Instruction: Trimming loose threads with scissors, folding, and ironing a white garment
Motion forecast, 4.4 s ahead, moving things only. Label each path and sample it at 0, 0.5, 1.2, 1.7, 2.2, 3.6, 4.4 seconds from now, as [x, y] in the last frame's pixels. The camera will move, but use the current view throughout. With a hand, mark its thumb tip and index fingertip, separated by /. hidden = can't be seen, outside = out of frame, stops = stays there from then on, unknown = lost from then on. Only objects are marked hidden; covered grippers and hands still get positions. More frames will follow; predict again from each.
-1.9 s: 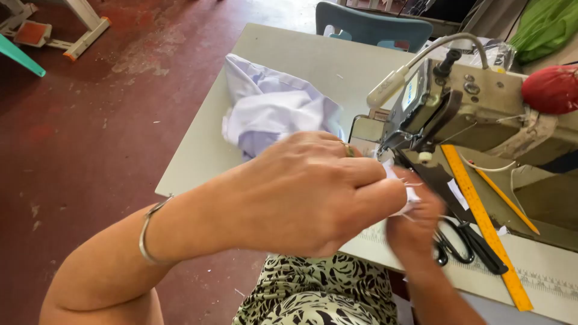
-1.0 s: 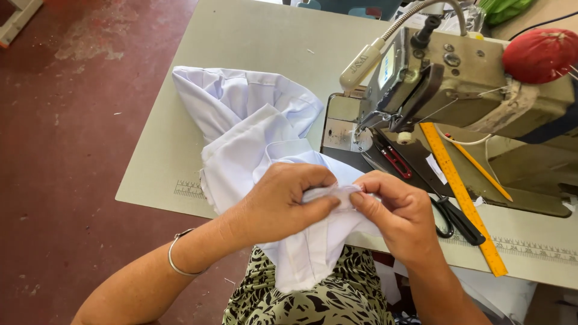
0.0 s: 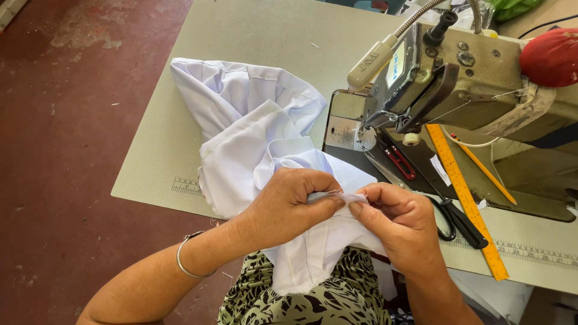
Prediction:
left hand: [343, 199]/[338, 207] [347, 201]/[336, 214] [344, 203]/[344, 208] [345, 200]/[341, 213] [350, 202]/[344, 208] [350, 213]/[350, 219] [358, 218]/[347, 212]
right hand: [352, 207]/[352, 205] [355, 209]/[356, 203] [364, 201]/[357, 207] [357, 210]/[359, 205] [358, 216]/[361, 209] [365, 219]/[365, 221] [359, 226]/[366, 224]

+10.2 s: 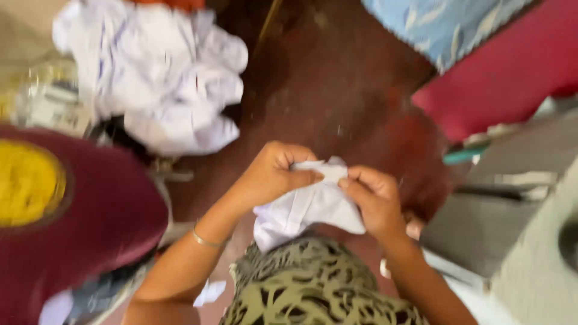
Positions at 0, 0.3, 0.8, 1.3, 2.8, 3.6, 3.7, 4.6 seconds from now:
white garment: [307, 206] [308, 19] outside outside outside outside outside outside
left hand: [316, 177]/[317, 178] outside outside outside outside outside outside outside
right hand: [343, 182]/[342, 184] [330, 20]/[334, 22] outside outside outside outside outside outside

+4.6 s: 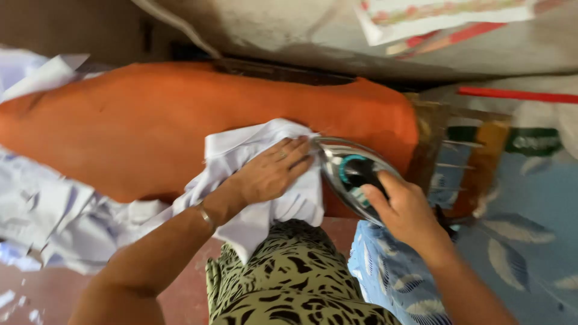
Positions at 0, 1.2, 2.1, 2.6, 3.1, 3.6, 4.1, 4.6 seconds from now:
black and chrome clothes iron: [359, 179] [366, 191] [366, 191] [366, 191] [366, 191] [366, 191] [366, 191] [373, 191]
white braided iron cord with black plug: hidden [434, 186] [354, 80] [375, 43] [331, 98] [324, 116] [323, 121] [343, 130]
left hand: [300, 171]/[312, 159] [436, 145]/[430, 150] [320, 127]/[337, 118] outside unknown
right hand: [363, 191]/[376, 191] [492, 227]/[491, 209] [368, 107]/[344, 94] [492, 143]/[492, 142] [448, 153]/[441, 144] [442, 173]/[437, 164] [436, 183]/[434, 170] [410, 193]/[400, 179]

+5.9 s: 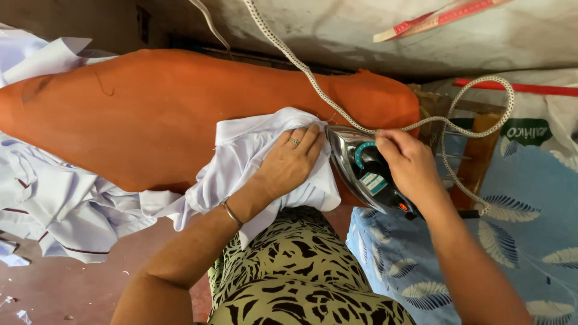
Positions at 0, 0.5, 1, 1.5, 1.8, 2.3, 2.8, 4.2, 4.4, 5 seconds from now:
black and chrome clothes iron: [372, 172] [370, 170] [372, 164] [365, 161] [364, 162] [366, 159] [374, 169] [371, 166] [373, 171] [367, 158]
left hand: [318, 149]/[322, 136] [320, 143]/[325, 133] [324, 147]/[326, 142] [321, 146]/[322, 143] stops
right hand: [377, 138]/[377, 134] [385, 135]/[373, 131] [375, 172]/[385, 184] [361, 167]/[375, 176] [361, 174]/[379, 183] [363, 173]/[380, 178] [371, 189]/[388, 192] [359, 181]/[374, 186] [364, 185]/[379, 189] [355, 174]/[373, 181]

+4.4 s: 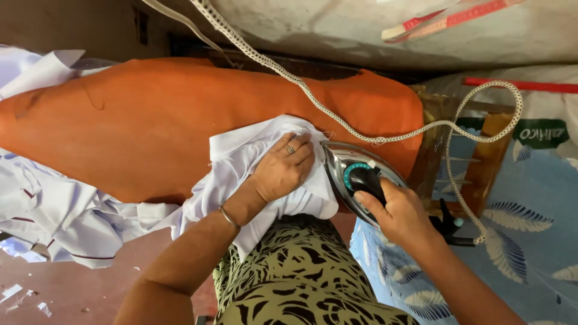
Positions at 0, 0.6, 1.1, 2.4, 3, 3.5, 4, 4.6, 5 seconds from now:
black and chrome clothes iron: [365, 184] [357, 173] [355, 166] [348, 154] [343, 133] [343, 130] [347, 150] [357, 170] [370, 192]
left hand: [315, 157]/[314, 156] [315, 155]/[315, 153] [315, 156]/[315, 155] [313, 157]/[313, 157] [314, 152]/[313, 152] [315, 152]/[314, 154] [312, 151]/[311, 155] [313, 154]/[312, 156] [309, 148]/[308, 154]
right hand: [359, 194]/[376, 197] [349, 184]/[369, 189] [347, 175]/[367, 184] [339, 158]/[358, 164] [335, 130]/[347, 146] [337, 123]/[353, 138] [340, 151]/[355, 160] [347, 180]/[363, 184] [367, 211]/[375, 205]

